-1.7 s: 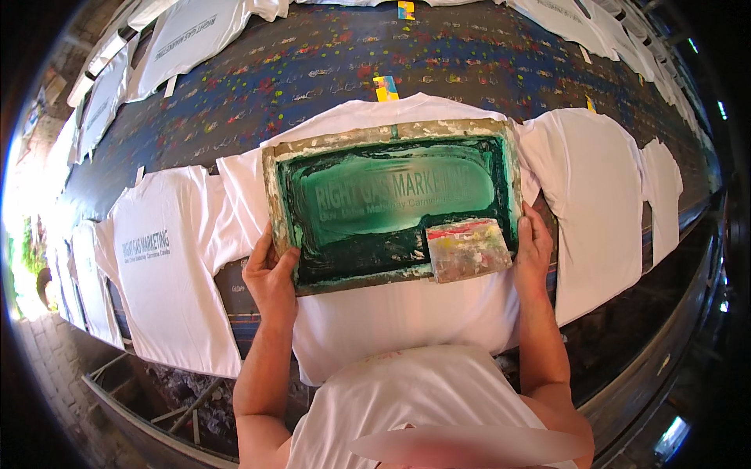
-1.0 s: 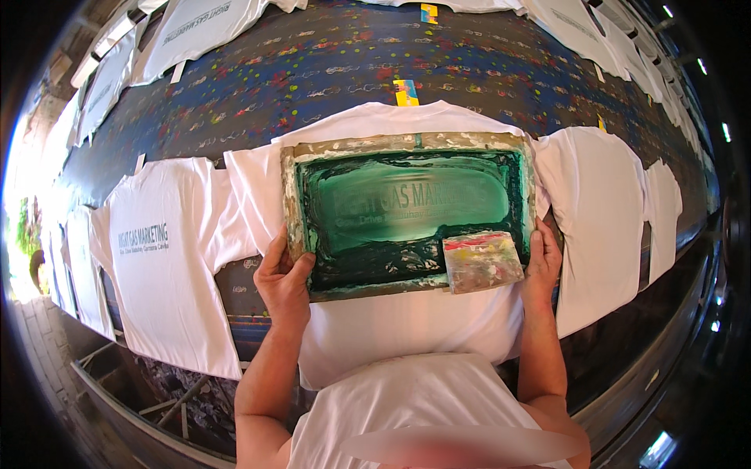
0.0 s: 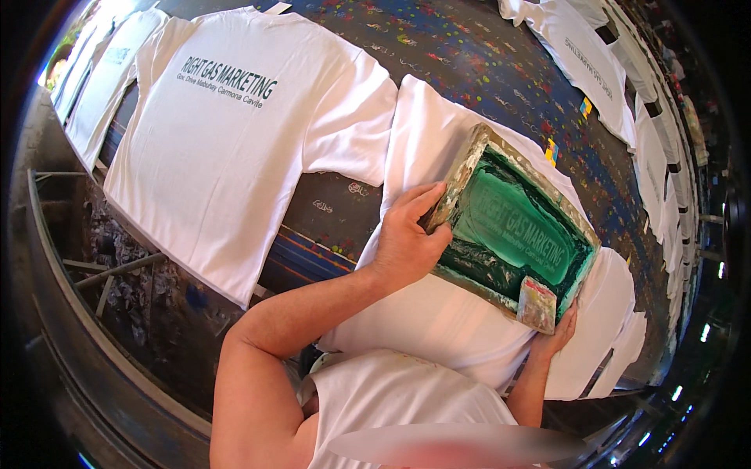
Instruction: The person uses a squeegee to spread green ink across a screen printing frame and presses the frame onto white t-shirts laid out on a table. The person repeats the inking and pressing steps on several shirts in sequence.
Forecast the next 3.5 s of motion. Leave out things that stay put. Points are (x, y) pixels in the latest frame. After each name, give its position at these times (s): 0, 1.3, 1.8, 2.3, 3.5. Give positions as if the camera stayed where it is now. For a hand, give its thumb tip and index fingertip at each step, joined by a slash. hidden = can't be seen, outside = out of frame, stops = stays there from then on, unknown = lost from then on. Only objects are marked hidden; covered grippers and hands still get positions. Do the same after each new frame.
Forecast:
paint-stained squeegee: (537, 306) (513, 295) (517, 272) (520, 261) (514, 270)
left hand: (442, 227)/(441, 188) (413, 209)/(414, 167) (423, 194)/(419, 152) (424, 179)/(422, 140) (419, 189)/(415, 148)
right hand: (574, 310)/(572, 293) (559, 302)/(559, 289) (559, 284)/(561, 271) (563, 279)/(562, 266) (558, 284)/(560, 271)

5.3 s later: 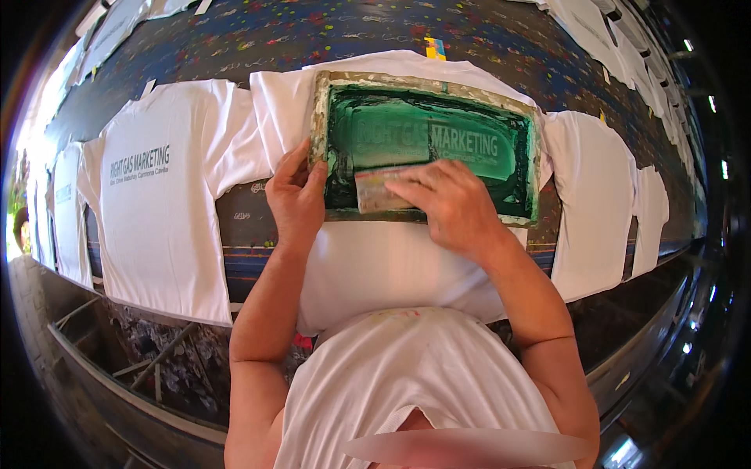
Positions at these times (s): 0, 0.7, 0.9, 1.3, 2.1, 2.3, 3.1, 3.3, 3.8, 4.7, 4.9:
paint-stained squeegee: (393, 189) (475, 153) (480, 133) (471, 197) (398, 165) (391, 114) (374, 124) (437, 154) (482, 189) (376, 127) (373, 138)
left hand: (321, 164)/(310, 140) (304, 167)/(293, 142) (301, 166)/(288, 142) (303, 163)/(292, 140) (332, 152)/(321, 132) (330, 154)/(318, 131) (316, 164)/(305, 140) (305, 166)/(295, 140) (302, 165)/(292, 142) (318, 161)/(307, 140) (317, 162)/(306, 140)
right hand: (429, 197)/(396, 183) (509, 156)/(492, 140) (514, 145)/(497, 126) (504, 203)/(490, 190) (433, 163)/(407, 153) (422, 125)/(398, 110) (415, 113)/(389, 109) (471, 132)/(447, 136) (514, 196)/(500, 186) (412, 136)/(388, 125) (410, 129)/(383, 127)

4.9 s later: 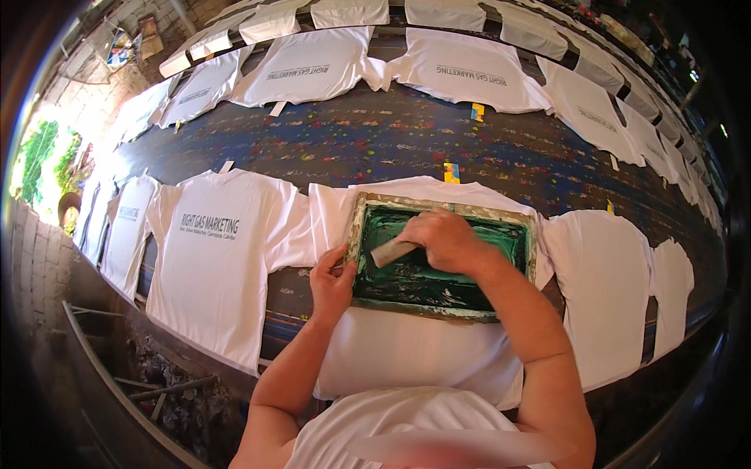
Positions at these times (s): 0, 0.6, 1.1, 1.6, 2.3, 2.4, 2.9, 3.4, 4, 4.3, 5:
wooden screen printing frame with green ink: (442, 257) (437, 259) (443, 257) (528, 350) (573, 402) (583, 402) (603, 384) (626, 357) (625, 345) stops
paint-stained squeegee: (397, 249) (486, 286) (478, 314) (538, 416) (565, 453) (577, 451) (600, 431) (629, 403) (645, 377) stops
left hand: (352, 263)/(346, 244) (349, 264)/(340, 249) (345, 267)/(336, 249) (443, 338)/(449, 318) (534, 401)/(540, 379) (550, 401)/(555, 380) (585, 380)/(589, 363) (604, 353)/(607, 335) (604, 363)/(600, 345) (601, 363)/(594, 346) (588, 375)/(589, 349)
right hand: (425, 242)/(404, 240) (516, 292)/(496, 281) (527, 285)/(538, 262) (597, 400)/(597, 379) (605, 444)/(604, 429) (612, 440)/(611, 425) (627, 424)/(626, 411) (652, 396)/(650, 385) (664, 352)/(657, 344) (667, 353)/(660, 344) (661, 352)/(660, 338)

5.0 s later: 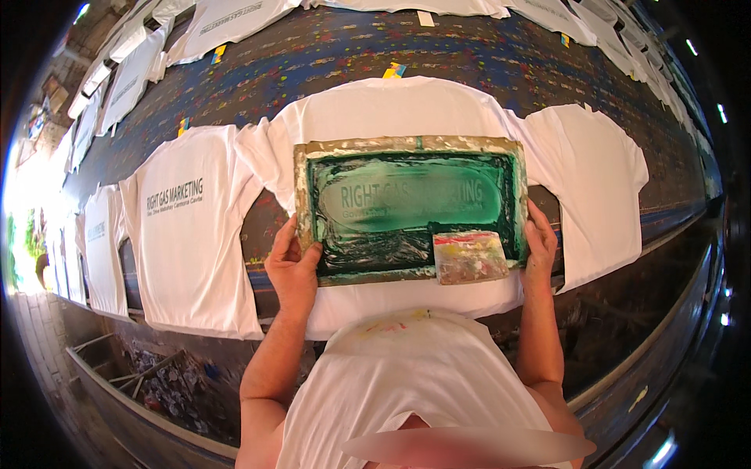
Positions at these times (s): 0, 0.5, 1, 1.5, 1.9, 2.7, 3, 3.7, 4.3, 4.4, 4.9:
wooden screen printing frame with green ink: (411, 209) (410, 203) (410, 203) (413, 197) (416, 189) (415, 197) (414, 193) (415, 183) (414, 184) (414, 183) (414, 192)
paint-stained squeegee: (471, 257) (466, 256) (467, 255) (471, 254) (473, 254) (469, 251) (467, 250) (465, 242) (467, 245) (467, 246) (466, 255)
left hand: (317, 247)/(298, 214) (312, 238)/(295, 206) (316, 239)/(298, 208) (327, 240)/(307, 208) (335, 236)/(315, 206) (325, 231)/(309, 202) (320, 221)/(304, 193) (315, 204)/(301, 179) (317, 206)/(304, 181) (317, 208)/(302, 182) (315, 217)/(301, 189)
right hand: (526, 220)/(526, 199) (524, 217)/(524, 197) (529, 215)/(527, 197) (539, 214)/(534, 197) (545, 212)/(542, 193) (532, 209)/(531, 195) (522, 200)/(521, 185) (516, 187)/(515, 173) (517, 187)/(517, 172) (516, 188)/(516, 173) (517, 199)/(517, 184)

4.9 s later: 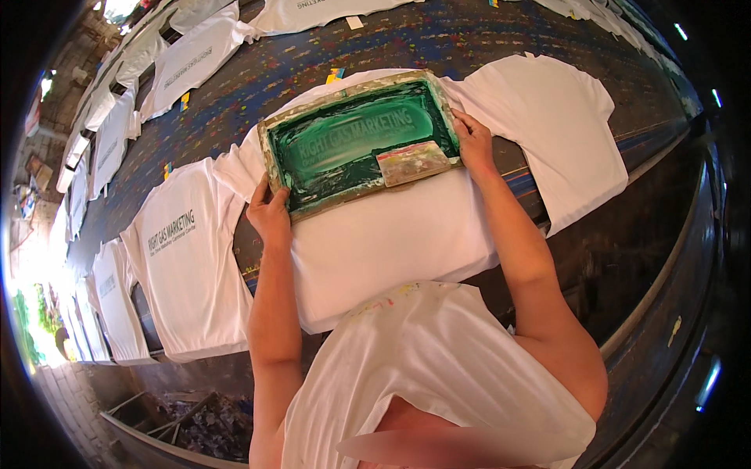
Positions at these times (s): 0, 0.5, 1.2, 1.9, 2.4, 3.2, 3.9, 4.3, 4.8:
paint-stained squeegee: (413, 163) (413, 163) (408, 160) (343, 155) (322, 165) (390, 147) (410, 149) (419, 115) (314, 136)
right hand: (453, 120)/(450, 110) (458, 126)/(455, 117) (442, 164)/(420, 150) (371, 148)/(350, 144) (349, 161)/(325, 159) (419, 136)/(397, 131) (440, 151)/(417, 144) (422, 128)/(425, 111) (331, 151)/(324, 134)

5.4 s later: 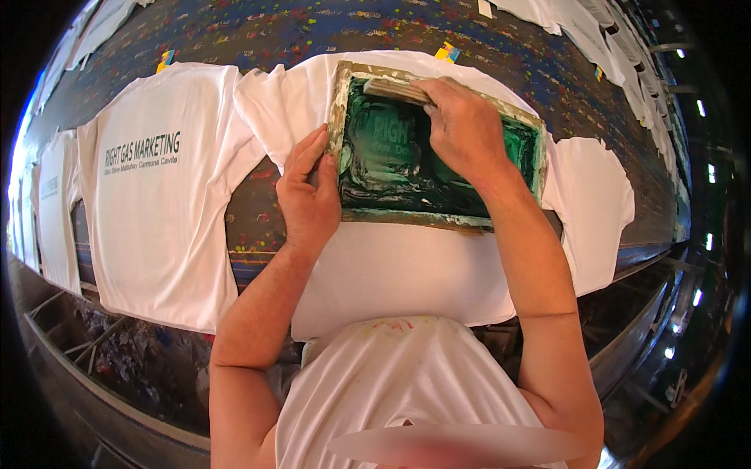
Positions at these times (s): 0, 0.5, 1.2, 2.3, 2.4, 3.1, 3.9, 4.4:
wooden screen printing frame with green ink: (439, 147) (439, 152) (420, 162) (434, 152) (433, 150) (421, 159) (429, 148) (485, 188)
paint-stained squeegee: (399, 91) (378, 144) (506, 189) (398, 187) (408, 143) (469, 151) (495, 208) (530, 259)
left hand: (329, 157)/(328, 132) (323, 160)/(323, 134) (299, 157)/(288, 123) (371, 73)/(370, 57) (371, 71)/(369, 50) (350, 70)/(342, 46) (315, 154)/(308, 110) (375, 190)/(369, 153)
right hand: (431, 109)/(416, 88) (418, 131)/(391, 129) (529, 190)/(516, 183) (435, 199)/(410, 180) (453, 151)/(428, 132) (495, 130)/(473, 134) (515, 224)/(519, 200) (572, 236)/(563, 217)

